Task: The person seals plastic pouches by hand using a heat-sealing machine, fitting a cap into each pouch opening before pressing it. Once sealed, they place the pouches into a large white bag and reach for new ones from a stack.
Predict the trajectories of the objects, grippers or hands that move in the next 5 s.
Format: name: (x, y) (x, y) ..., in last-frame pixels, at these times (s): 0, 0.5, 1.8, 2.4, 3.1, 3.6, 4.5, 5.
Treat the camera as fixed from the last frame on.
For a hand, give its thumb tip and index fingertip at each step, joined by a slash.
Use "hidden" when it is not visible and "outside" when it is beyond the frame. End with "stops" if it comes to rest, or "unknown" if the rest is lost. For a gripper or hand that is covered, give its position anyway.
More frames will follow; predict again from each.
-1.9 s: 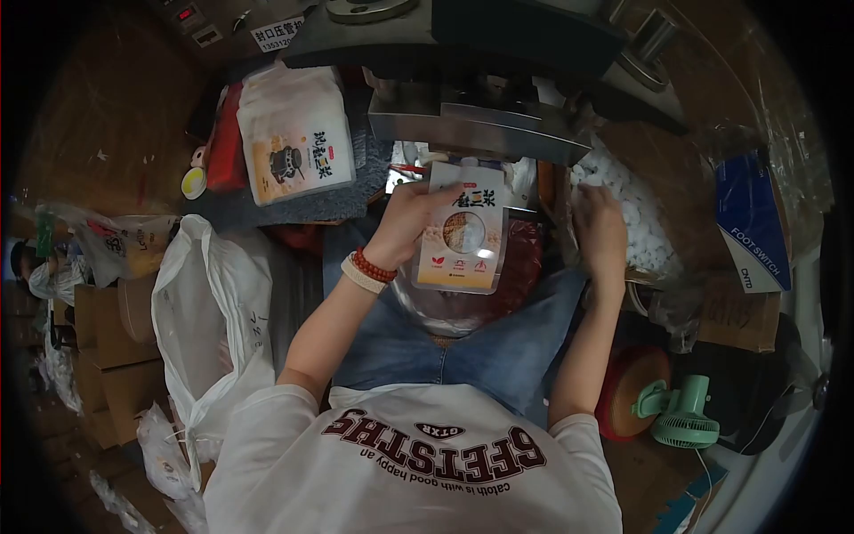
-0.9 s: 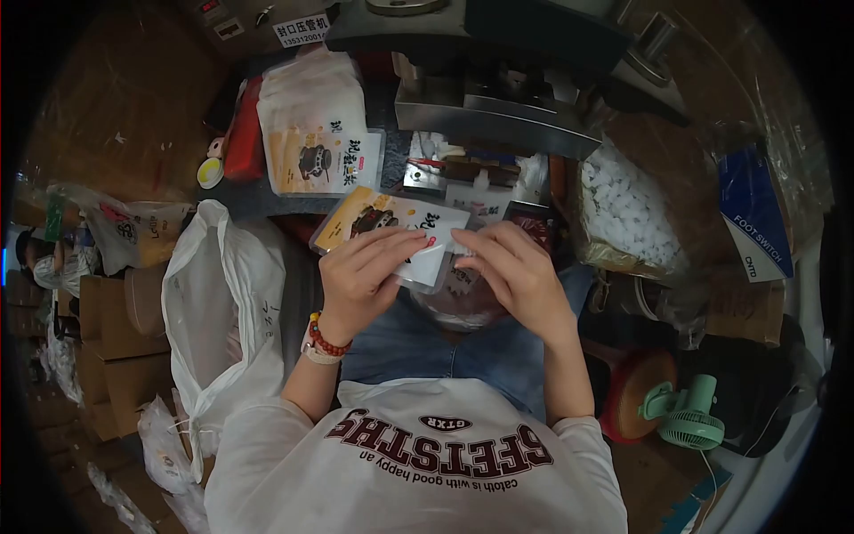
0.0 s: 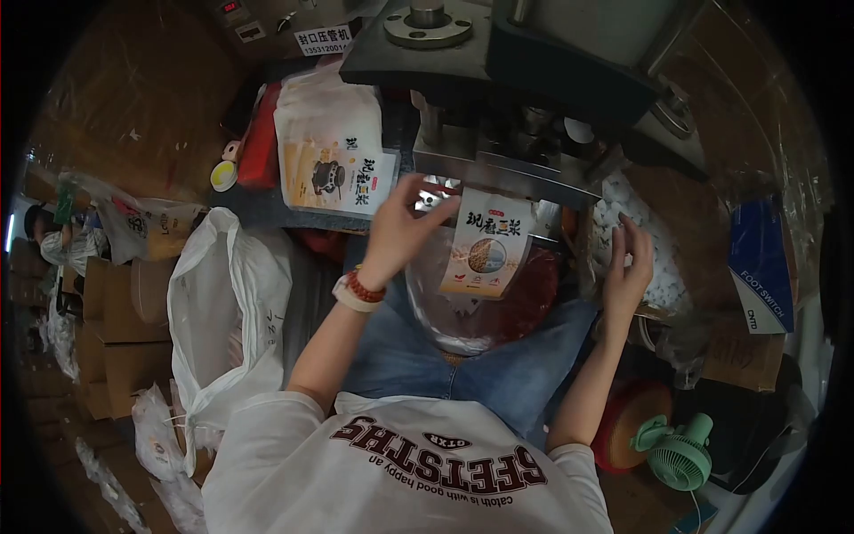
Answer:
printed plastic pouch: (342, 179) (391, 248) (490, 250) (485, 245) hidden hidden hidden hidden
printed plastic pouch: hidden (335, 165) (335, 165) (348, 214) (469, 288) (487, 247) hidden hidden
printed plastic pouch: hidden hidden hidden (332, 163) (332, 163) (332, 163) (454, 280) (486, 253)
white plastic spout cap: hidden (462, 268) (498, 189) hidden hidden hidden hidden hidden
white plastic spout cap: hidden hidden hidden (607, 228) (491, 224) hidden hidden hidden
left hand: (453, 207)/(436, 179) (385, 268)/(404, 248) (489, 216)/(495, 218) (365, 249)/(373, 217) (475, 262)/(477, 265) (452, 200)/(442, 184) (453, 293)/(466, 273) (488, 212)/(491, 216)
right hand: (619, 230)/(623, 221) (458, 281)/(474, 272) (608, 220)/(617, 206) (602, 245)/(609, 221) (580, 255)/(590, 228) (602, 236)/(605, 222) (507, 285)/(510, 255) (599, 239)/(602, 223)

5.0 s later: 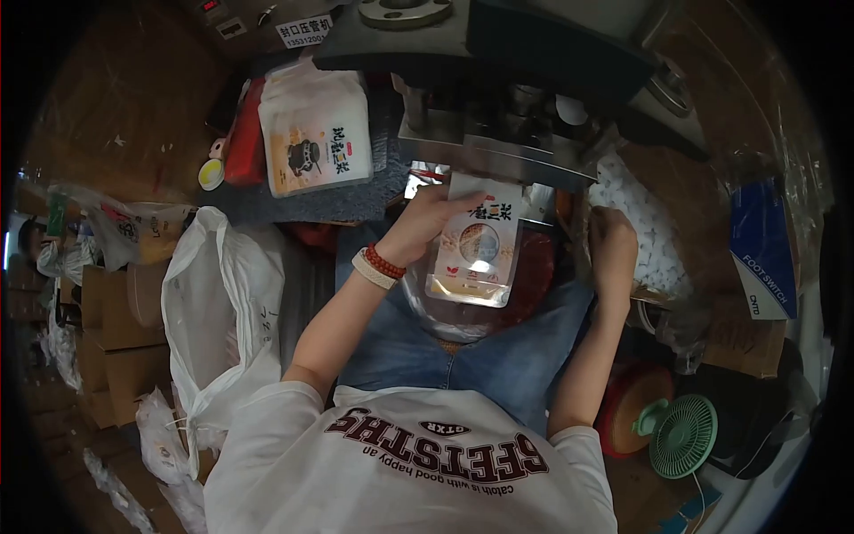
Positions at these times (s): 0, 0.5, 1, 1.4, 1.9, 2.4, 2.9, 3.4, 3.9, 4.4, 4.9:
printed plastic pouch: (319, 154) (347, 217) (435, 266) (478, 235) (477, 236) hidden hidden hidden hidden hidden hidden
printed plastic pouch: hidden (318, 154) (318, 154) (318, 154) (343, 197) (408, 274) (477, 236) (480, 232) hidden hidden hidden
printed plastic pouch: hidden hidden hidden hidden (315, 151) (315, 151) (315, 151) (332, 180) (408, 260) (463, 259) (479, 256)
white plastic spout cap: hidden hidden hidden hidden hidden hidden hidden (613, 223) (464, 286) (509, 258) (491, 180)
left hand: (480, 197)/(483, 201) (357, 247)/(369, 218) (448, 278)/(456, 263) (484, 194)/(488, 196) (354, 233)/(363, 191) (406, 284)/(429, 258) (483, 198)/(490, 204) (367, 223)/(354, 180) (395, 275)/(418, 259) (459, 263)/(469, 246) (479, 227)/(484, 232)
right hand: (596, 222)/(598, 206) (525, 264)/(540, 220) (473, 274)/(469, 239) (598, 209)/(601, 197) (613, 212)/(616, 202) (472, 280)/(453, 257) (607, 218)/(611, 204) (607, 216)/(615, 197) (472, 299)/(460, 272) (517, 270)/(514, 246) (603, 228)/(617, 210)

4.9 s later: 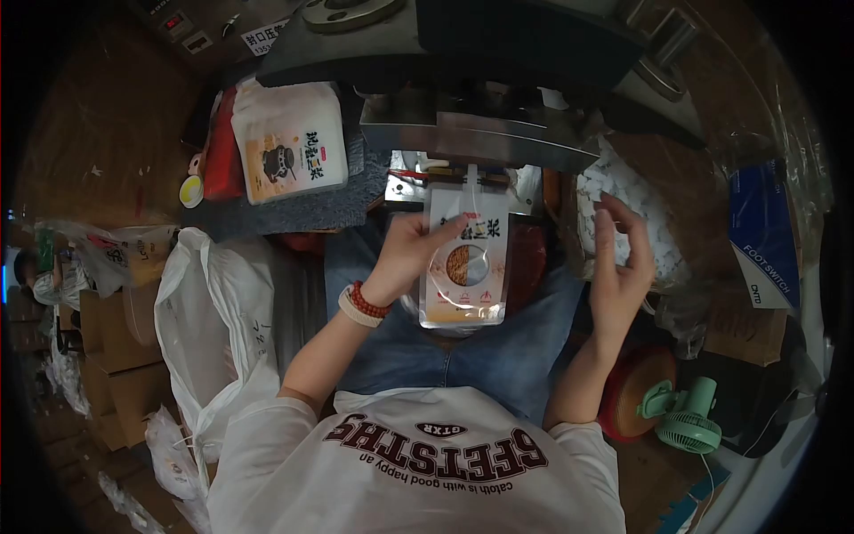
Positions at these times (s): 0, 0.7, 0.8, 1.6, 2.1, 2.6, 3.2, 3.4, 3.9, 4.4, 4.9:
printed plastic pouch: (294, 160) (313, 191) (314, 211) (372, 259) (459, 255) (459, 245) (459, 245) hidden hidden hidden hidden
printed plastic pouch: hidden hidden (292, 159) (292, 159) (292, 159) (292, 161) (377, 255) (369, 266) (387, 272) (462, 240) (461, 231)
white plastic spout cap: hidden hidden hidden (449, 275) (470, 176) hidden hidden hidden hidden hidden hidden
white plastic spout cap: hidden hidden hidden hidden hidden hidden (420, 320) (468, 316) (447, 293) (469, 170) (468, 178)
left hand: (462, 226)/(468, 230) (346, 239)/(345, 200) (327, 246)/(339, 214) (380, 287)/(408, 258) (458, 215)/(464, 223) (344, 178)/(312, 147) (362, 282)/(381, 251) (362, 290)/(383, 261) (382, 296)/(414, 272) (460, 201)/(468, 201) (356, 224)/(328, 171)
right hand: (593, 221)/(608, 200) (598, 210)/(600, 201) (584, 221)/(581, 211) (460, 283)/(460, 266) (602, 215)/(614, 194) (582, 203)/(588, 189) (441, 328)/(410, 296) (477, 329)/(470, 294) (450, 300)/(460, 291) (601, 202)/(611, 183) (600, 209)/(613, 200)

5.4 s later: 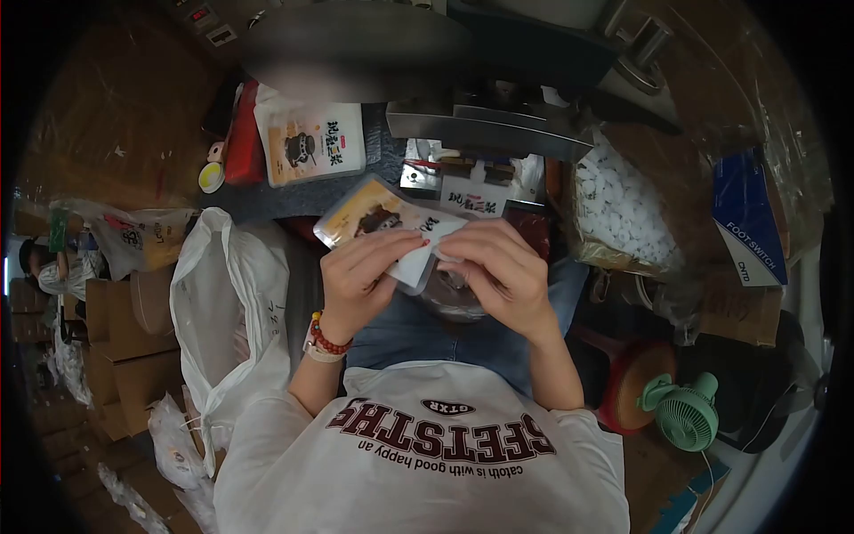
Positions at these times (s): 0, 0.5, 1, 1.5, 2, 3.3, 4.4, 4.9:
printed plastic pouch: (390, 232) (470, 222) (469, 217) (469, 217) hidden hidden hidden hidden
printed plastic pouch: (315, 144) (315, 144) (322, 158) (412, 267) (475, 218) hidden hidden hidden
printed plastic pouch: hidden hidden hidden (316, 143) (316, 143) (384, 228) (476, 207) (476, 207)
printed plastic pouch: hidden hidden hidden hidden hidden (314, 145) (315, 142) (384, 228)
white plastic spout cap: (442, 252) (479, 158) (478, 172) (477, 193) hidden hidden hidden hidden
white plastic spout cap: hidden hidden (590, 205) (445, 254) hidden hidden hidden hidden
left hand: (394, 260)/(414, 236) (470, 183)/(475, 187) (360, 205)/(349, 163) (393, 268)/(421, 244) (473, 185)/(478, 192) (385, 253)/(406, 230) (376, 159)/(346, 126) (374, 248)/(398, 220)
right hand: (452, 267)/(449, 248) (594, 192)/(602, 180) (588, 204)/(598, 191) (448, 276)/(454, 256) (592, 190)/(601, 180) (499, 264)/(475, 219) (598, 195)/(604, 186) (458, 250)/(462, 229)

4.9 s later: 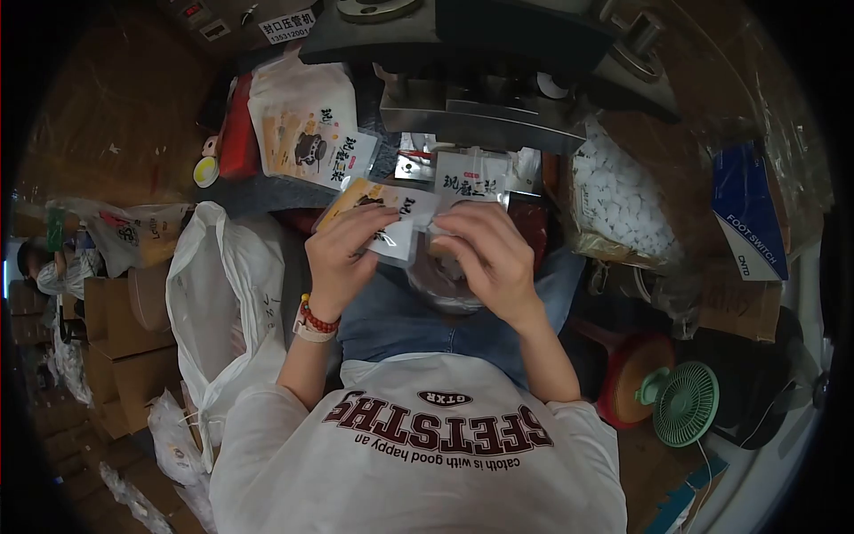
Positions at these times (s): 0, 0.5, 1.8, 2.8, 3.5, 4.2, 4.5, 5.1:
printed plastic pouch: (378, 219) (469, 225) hidden hidden hidden hidden hidden hidden
printed plastic pouch: (327, 154) (327, 154) (394, 221) (464, 204) (464, 204) hidden hidden hidden
printed plastic pouch: hidden hidden (308, 133) (308, 133) (399, 245) (466, 210) (470, 207) hidden
printed plastic pouch: hidden hidden hidden hidden (309, 132) (309, 132) (333, 172) (425, 242)
white plastic spout cap: (435, 228) (476, 156) hidden hidden hidden hidden hidden hidden
white plastic spout cap: hidden hidden (463, 240) hidden (466, 184) hidden hidden hidden
left hand: (367, 240)/(392, 211) (468, 192)/(475, 199) (390, 252)/(411, 226) (399, 152)/(372, 128) (393, 253)/(423, 230) (451, 175)/(451, 173) (360, 221)/(353, 174) (423, 253)/(437, 228)
right hand: (452, 241)/(456, 219) (589, 187)/(602, 172) (464, 256)/(467, 224) (589, 203)/(593, 181) (463, 269)/(447, 237) (585, 196)/(591, 179) (594, 183)/(604, 166) (469, 256)/(454, 226)

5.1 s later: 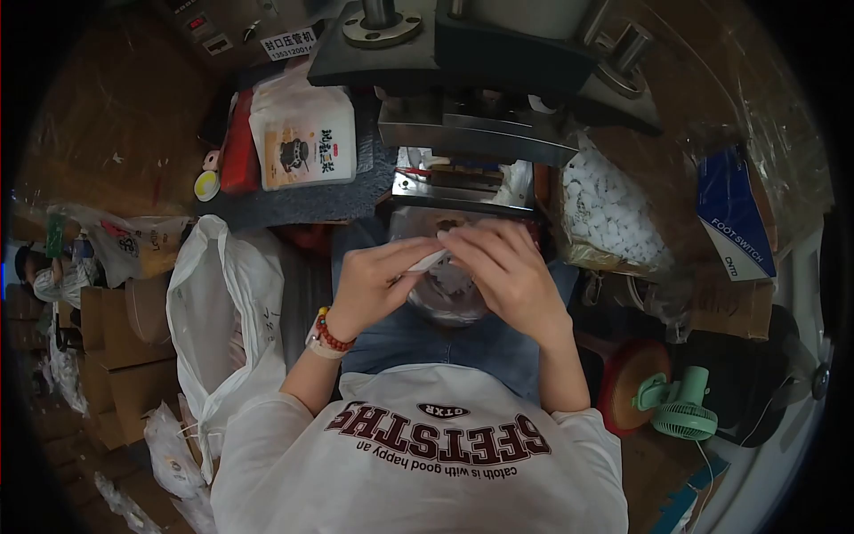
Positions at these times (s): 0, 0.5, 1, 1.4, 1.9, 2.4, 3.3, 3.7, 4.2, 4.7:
printed plastic pouch: (424, 255) (462, 220) (460, 223) (460, 223) hidden hidden hidden hidden hidden hidden
printed plastic pouch: (308, 155) (308, 155) (329, 201) (402, 255) (463, 225) (465, 224) hidden hidden hidden hidden
printed plastic pouch: hidden hidden (309, 153) (309, 153) (309, 153) (325, 186) (465, 228) (463, 204) (463, 204) hidden
printed plastic pouch: hidden hidden hidden hidden hidden (311, 146) (311, 146) (311, 146) (363, 220) (463, 246)
white plastic spout cap: hidden hidden (582, 180) (439, 251) hidden hidden hidden hidden hidden hidden
white plastic spout cap: hidden hidden hidden hidden hidden (597, 191) (470, 171) hidden hidden hidden
white plastic spout cap: hidden hidden hidden hidden hidden hidden hidden (583, 188) (442, 233) (469, 183)
left hand: (421, 266)/(434, 242) (457, 182)/(464, 187) (335, 238)/(347, 206) (402, 265)/(419, 244) (463, 190)/(470, 194) (340, 231)/(344, 191) (467, 201)/(470, 201) (420, 177)/(414, 165) (359, 244)/(381, 219) (460, 218)/(465, 226)
right hand: (466, 269)/(451, 239) (572, 198)/(575, 184) (588, 199)/(591, 177) (450, 272)/(450, 258) (580, 195)/(587, 183) (592, 196)/(599, 184) (578, 193)/(587, 173) (579, 195)/(585, 182) (447, 244)/(447, 217) (542, 212)/(555, 191)

